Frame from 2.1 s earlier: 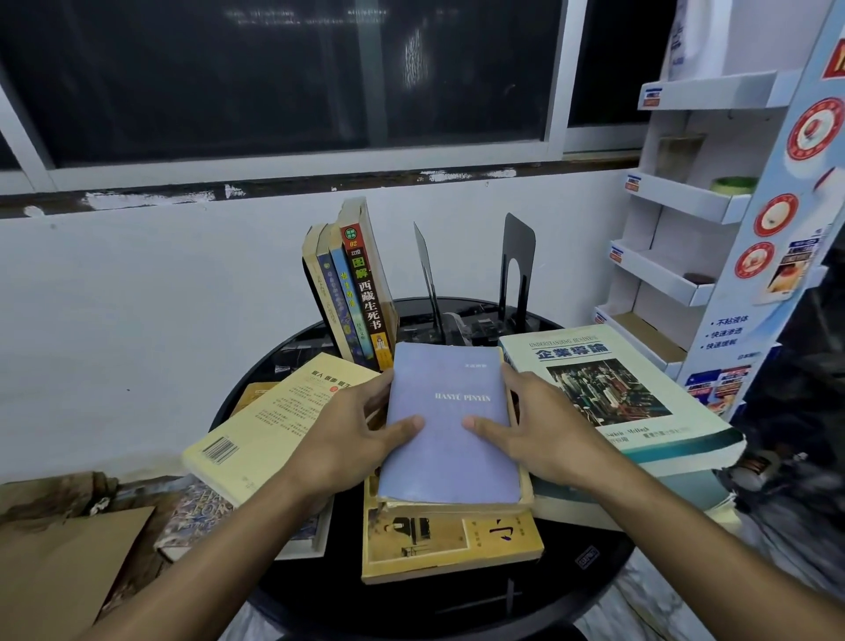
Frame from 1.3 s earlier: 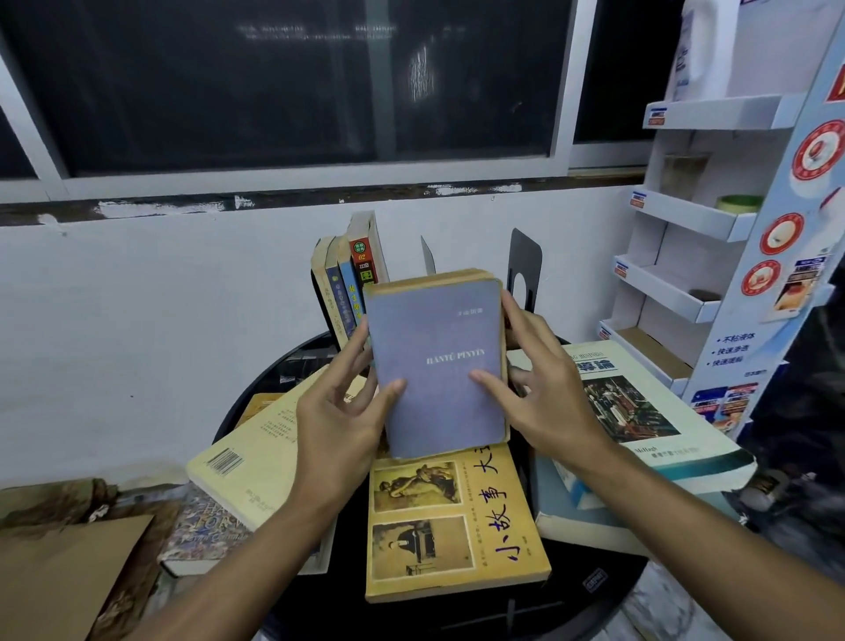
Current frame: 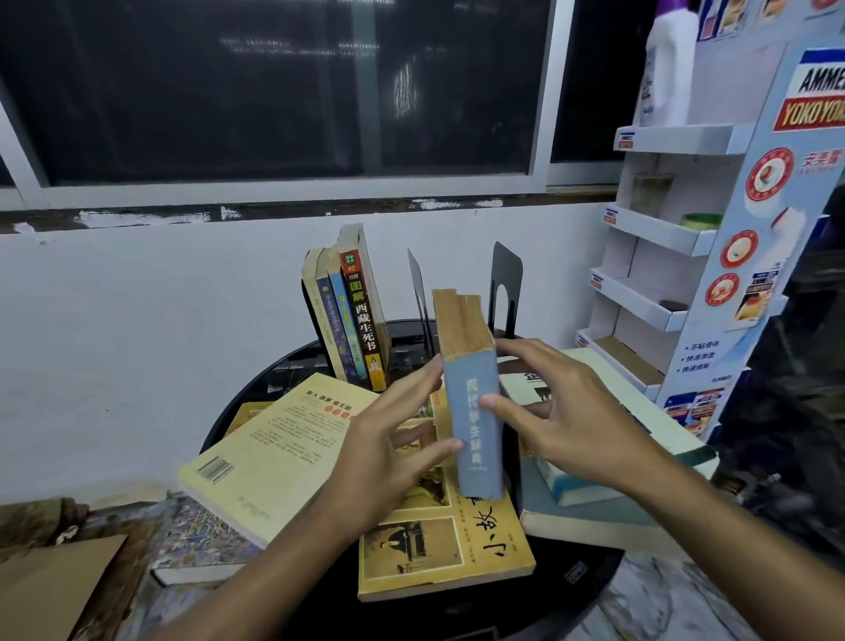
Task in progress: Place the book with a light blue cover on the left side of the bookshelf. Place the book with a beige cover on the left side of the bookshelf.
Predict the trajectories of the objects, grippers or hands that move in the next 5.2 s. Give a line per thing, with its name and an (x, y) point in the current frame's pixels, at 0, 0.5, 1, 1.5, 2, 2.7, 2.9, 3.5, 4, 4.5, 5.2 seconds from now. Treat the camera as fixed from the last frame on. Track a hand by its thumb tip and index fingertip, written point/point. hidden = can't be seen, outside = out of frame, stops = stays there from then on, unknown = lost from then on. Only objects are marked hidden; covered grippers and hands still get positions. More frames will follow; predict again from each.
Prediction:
thick light blue book: (469, 394) (515, 393) (493, 382) (445, 318) (384, 277) (374, 304) (375, 309) (371, 313) (372, 314) (357, 315) (357, 315)
left hand: (457, 449)/(440, 360) (501, 437)/(482, 363) (435, 381)/(433, 332) (355, 292)/(347, 237) (350, 282)/(343, 240) (345, 279)/(338, 239) (346, 280)/(338, 239) (344, 280)/(337, 240) (344, 281)/(336, 239) (307, 332)/(305, 301) (263, 432)/(269, 418)
right hand: (486, 396)/(485, 341) (493, 359)/(546, 378) (497, 332)/(547, 358) (459, 272)/(509, 297) (392, 237)/(425, 258) (374, 276)/(393, 280) (374, 283)/(397, 292) (385, 309)/(377, 270) (385, 310)/(377, 272) (380, 337)/(386, 315) (347, 443)/(389, 450)

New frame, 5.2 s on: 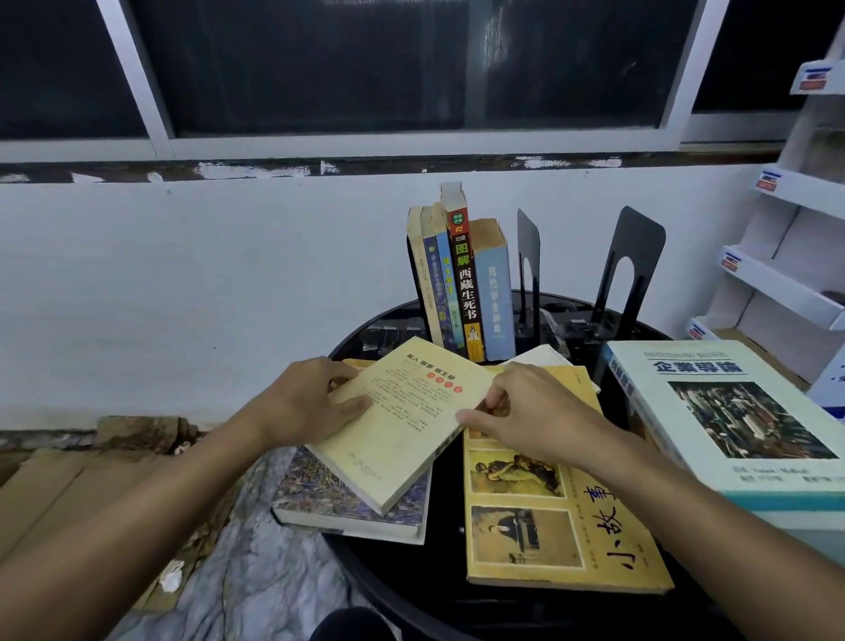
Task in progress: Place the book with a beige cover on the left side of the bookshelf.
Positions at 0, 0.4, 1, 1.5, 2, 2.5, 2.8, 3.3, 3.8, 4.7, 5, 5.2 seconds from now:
beige paperback book: (400, 420) (411, 412) (419, 413) (418, 411) (417, 387) (470, 354) (532, 350) (590, 322) (564, 292) (534, 253) (518, 266) (518, 270)
left hand: (369, 391)/(372, 378) (381, 416)/(380, 408) (387, 365)/(362, 348) (396, 361)/(382, 358) (379, 345)/(375, 304) (429, 303)/(433, 252) (492, 289)/(495, 247) (509, 280)/(513, 237) (503, 290)/(499, 234) stops
right hand: (455, 414)/(496, 428) (454, 388)/(458, 367) (456, 364)/(475, 366) (447, 367)/(461, 370) (456, 344)/(476, 313) (512, 285)/(528, 248) (566, 271)/(593, 242) (609, 237)/(641, 214) (577, 206)/(606, 188) (544, 184)/(561, 166) (519, 217)/(536, 199) (519, 232)/(535, 215)

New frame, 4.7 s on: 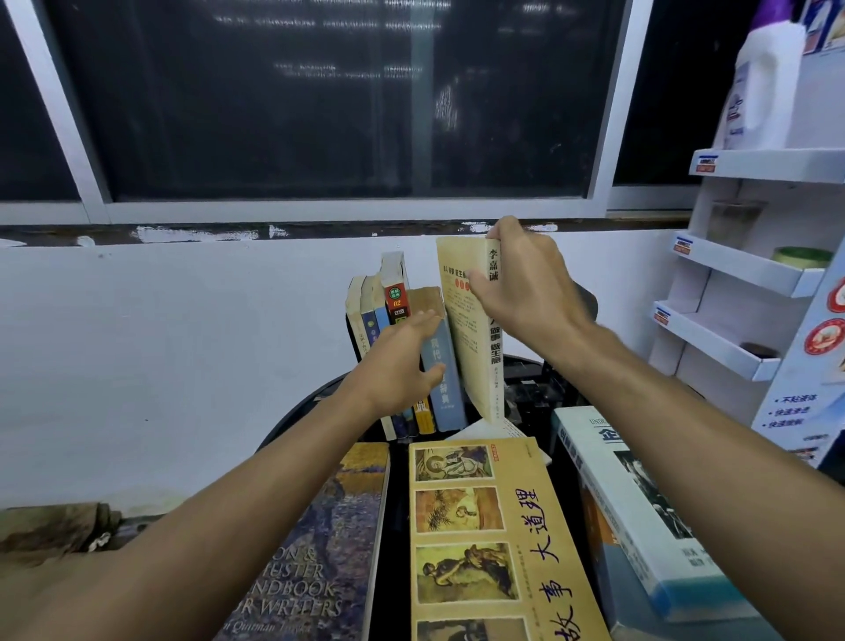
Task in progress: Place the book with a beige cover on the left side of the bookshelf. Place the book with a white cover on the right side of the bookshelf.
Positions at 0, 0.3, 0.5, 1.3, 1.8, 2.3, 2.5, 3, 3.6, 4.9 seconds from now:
beige paperback book: (474, 328) (461, 338) (462, 341) (461, 349) (459, 348) (461, 350) (473, 342) stops
white book with city photo: (640, 505) (640, 505) (640, 505) (640, 505) (640, 505) (640, 505) (640, 505) (640, 505) (745, 503) (833, 425)
left hand: (445, 362)/(437, 305) (444, 362)/(437, 304) (444, 364)/(436, 306) (443, 366)/(438, 305) (444, 365)/(438, 307) (457, 361)/(449, 305) (497, 367)/(495, 324) (589, 424)/(544, 402) (620, 446)/(603, 451) (634, 367)/(605, 312)
right hand: (477, 264)/(492, 249) (458, 293)/(473, 276) (460, 305)/(474, 289) (462, 351)/(451, 292) (462, 353)/(448, 289) (466, 356)/(459, 287) (508, 365)/(500, 309) (680, 421)/(675, 398) (691, 436)/(701, 458) (769, 374)/(784, 339)

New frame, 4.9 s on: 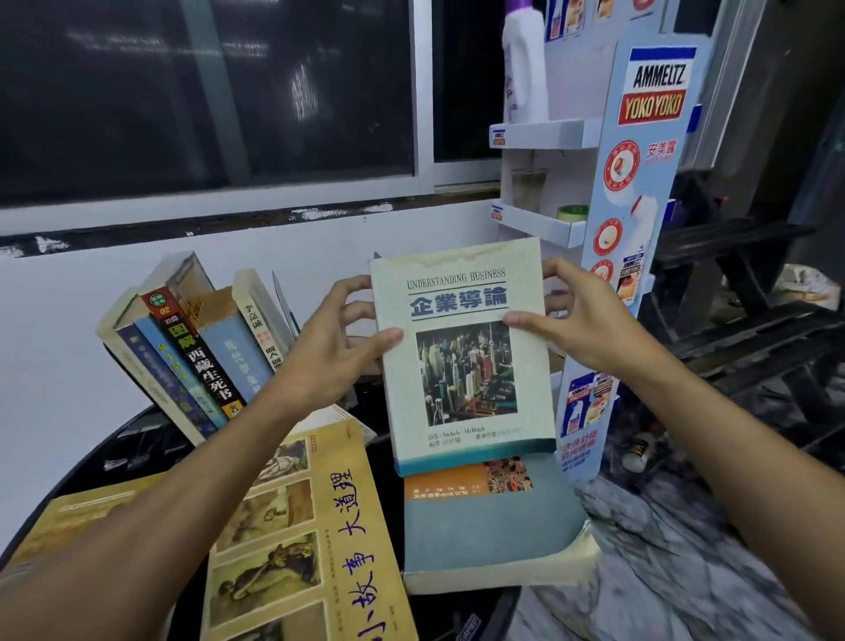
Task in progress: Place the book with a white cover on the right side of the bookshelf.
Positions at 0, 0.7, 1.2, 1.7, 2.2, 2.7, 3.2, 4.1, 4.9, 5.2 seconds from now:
white book with city photo: (465, 359) (455, 350) (442, 364) (460, 371) (470, 370) (369, 336) (311, 310) (298, 317) (285, 324) (287, 324)
left hand: (397, 334)/(378, 285) (405, 343)/(380, 282) (425, 383)/(427, 324) (488, 431)/(455, 326) (460, 402)/(447, 338) (287, 342)/(272, 285) (250, 330)/(243, 320) (263, 325)/(245, 310) stops
right hand: (507, 319)/(522, 285) (496, 328)/(538, 276) (418, 357)/(457, 275) (449, 334)/(470, 287) (472, 315)/(498, 294) (387, 281)/(406, 268) (320, 266)/(339, 259) (303, 280)/(320, 281) (285, 313)/(273, 257) (293, 316)/(273, 259)

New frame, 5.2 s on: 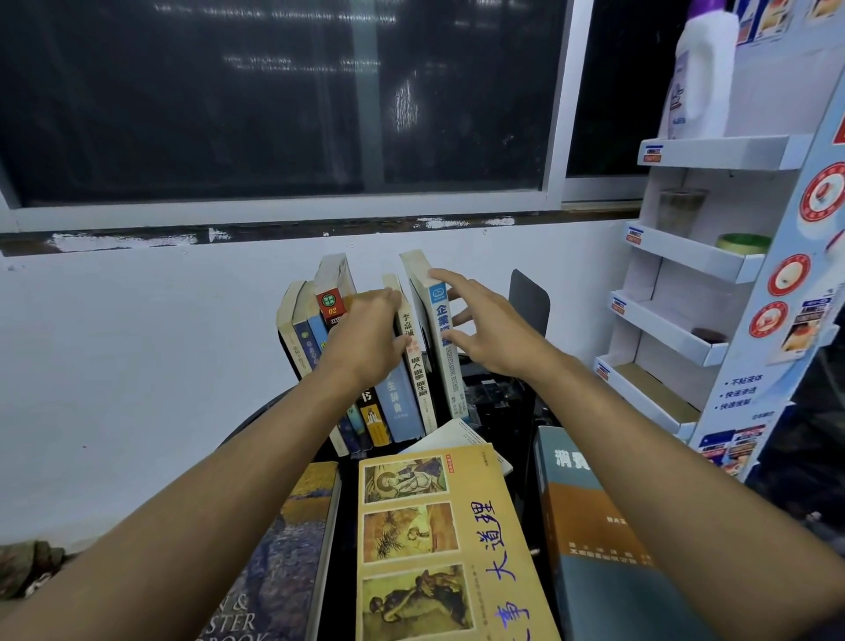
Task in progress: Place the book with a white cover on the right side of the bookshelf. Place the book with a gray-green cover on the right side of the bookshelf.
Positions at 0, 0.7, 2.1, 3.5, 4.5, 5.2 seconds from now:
gray-green book with orange band: (610, 549) (610, 549) (607, 549) (604, 421) (581, 421) (601, 429)
left hand: (412, 336)/(399, 319) (421, 338)/(404, 311) (586, 467)/(554, 454) (572, 382)/(544, 309) (608, 438)/(604, 387) (675, 539)/(633, 411)
right hand: (443, 329)/(433, 270) (462, 340)/(462, 283) (674, 470)/(666, 485) (718, 371)/(736, 331) (636, 430)/(668, 355) (623, 422)/(660, 353)

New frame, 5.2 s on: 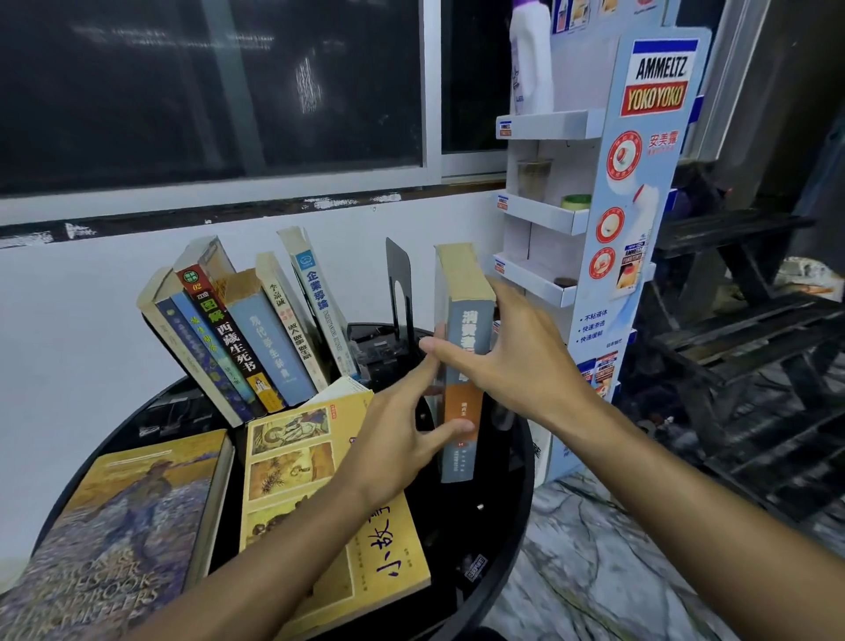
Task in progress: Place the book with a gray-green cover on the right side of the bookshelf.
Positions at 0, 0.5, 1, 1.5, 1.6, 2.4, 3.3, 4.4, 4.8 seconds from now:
gray-green book with orange band: (462, 363) (470, 362) (450, 351) (389, 320) (378, 313) (343, 286) (340, 295) stops
left hand: (480, 421)/(451, 333) (497, 417)/(456, 333) (406, 368)/(407, 317) (323, 301)/(305, 235) (320, 302)/(299, 235) (318, 290)/(304, 244) (320, 290)/(308, 238) (319, 291)/(307, 244) (308, 296)/(297, 244)
right hand: (422, 335)/(456, 282) (454, 310)/(482, 315) (438, 281)/(462, 289) (377, 250)/(406, 266) (362, 244)/(392, 257) (321, 234)/(345, 237) (322, 233)/(338, 219) (339, 292)/(327, 233) (336, 308)/(332, 234)

